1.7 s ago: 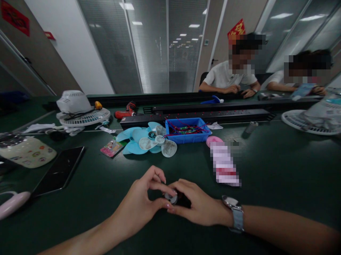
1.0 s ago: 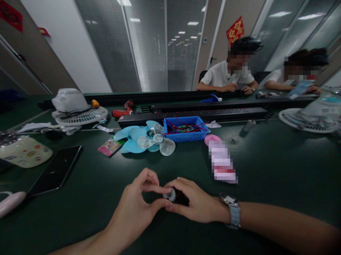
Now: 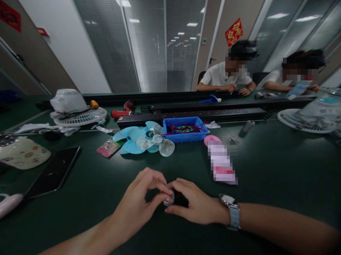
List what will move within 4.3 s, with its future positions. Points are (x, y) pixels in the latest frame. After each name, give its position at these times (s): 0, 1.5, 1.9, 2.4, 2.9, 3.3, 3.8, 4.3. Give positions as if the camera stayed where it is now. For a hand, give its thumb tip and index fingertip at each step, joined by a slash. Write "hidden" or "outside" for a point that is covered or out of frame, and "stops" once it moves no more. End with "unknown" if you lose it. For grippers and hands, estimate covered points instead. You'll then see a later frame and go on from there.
left hand: (166, 192)/(165, 188) (163, 191)/(167, 193) (168, 195)/(171, 189) (168, 197)/(174, 192) (169, 203)/(173, 188) (169, 202)/(171, 186) (169, 199)/(172, 181) (169, 198)/(172, 176)

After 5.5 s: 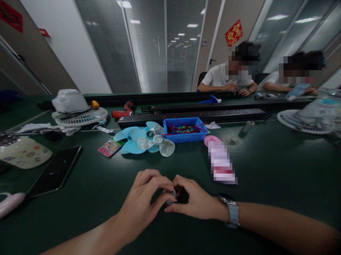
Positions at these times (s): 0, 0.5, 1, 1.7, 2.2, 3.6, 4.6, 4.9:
left hand: (168, 191)/(171, 188) (169, 192)/(171, 190) (171, 198)/(171, 187) (169, 197)/(171, 175) (169, 195)/(170, 176) (167, 195)/(170, 175) (165, 192)/(173, 192) (168, 196)/(175, 183)

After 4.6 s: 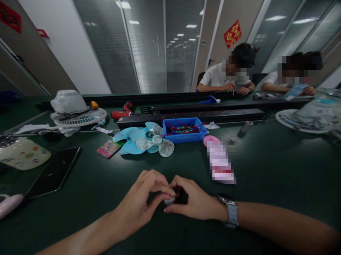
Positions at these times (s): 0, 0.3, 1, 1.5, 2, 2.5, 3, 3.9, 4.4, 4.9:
left hand: (164, 192)/(172, 192) (167, 196)/(174, 183) (166, 196)/(169, 179) (167, 195)/(169, 184) (168, 194)/(166, 186) (166, 193)/(168, 183) (167, 194)/(166, 189) (169, 195)/(172, 194) (141, 186)/(134, 175) (142, 197)/(139, 176)
right hand: (165, 217)/(169, 196) (166, 215)/(169, 194) (166, 216)/(169, 195) (165, 217)/(169, 194) (165, 219)/(168, 194) (166, 199)/(170, 190) (167, 205)/(172, 191) (166, 217)/(170, 195) stops

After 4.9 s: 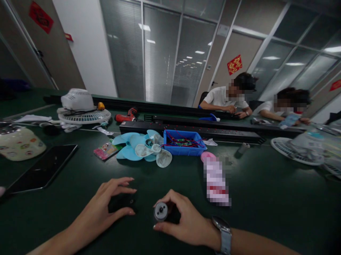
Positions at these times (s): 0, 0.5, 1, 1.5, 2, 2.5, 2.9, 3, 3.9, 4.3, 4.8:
left hand: (132, 209)/(133, 184) (157, 206)/(158, 185) (161, 208)/(164, 191) (160, 212)/(168, 191) (159, 211)/(166, 189) (162, 209)/(166, 184) (163, 212)/(165, 183) (163, 209)/(166, 184) (162, 210)/(166, 185) (163, 216)/(166, 191) (162, 212)/(169, 188)

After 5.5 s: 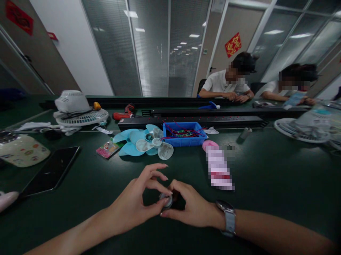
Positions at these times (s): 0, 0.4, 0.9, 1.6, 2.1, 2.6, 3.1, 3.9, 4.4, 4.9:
left hand: (166, 200)/(167, 165) (166, 197)/(167, 188) (134, 179)/(124, 168) (135, 189)/(130, 179) (167, 196)/(169, 188) (163, 197)/(162, 189) (160, 195)/(160, 189) (165, 197)/(164, 188) (168, 203)/(164, 180) (166, 198)/(165, 177)

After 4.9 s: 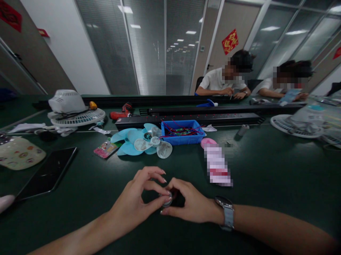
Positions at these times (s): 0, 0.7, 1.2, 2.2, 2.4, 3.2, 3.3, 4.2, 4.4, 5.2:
left hand: (166, 196)/(165, 176) (165, 197)/(167, 170) (164, 197)/(167, 162) (164, 195)/(167, 163) (165, 196)/(168, 163) (166, 198)/(168, 161) (165, 195)/(167, 163) (165, 200)/(167, 164) (166, 204)/(167, 162) (165, 200)/(162, 167)

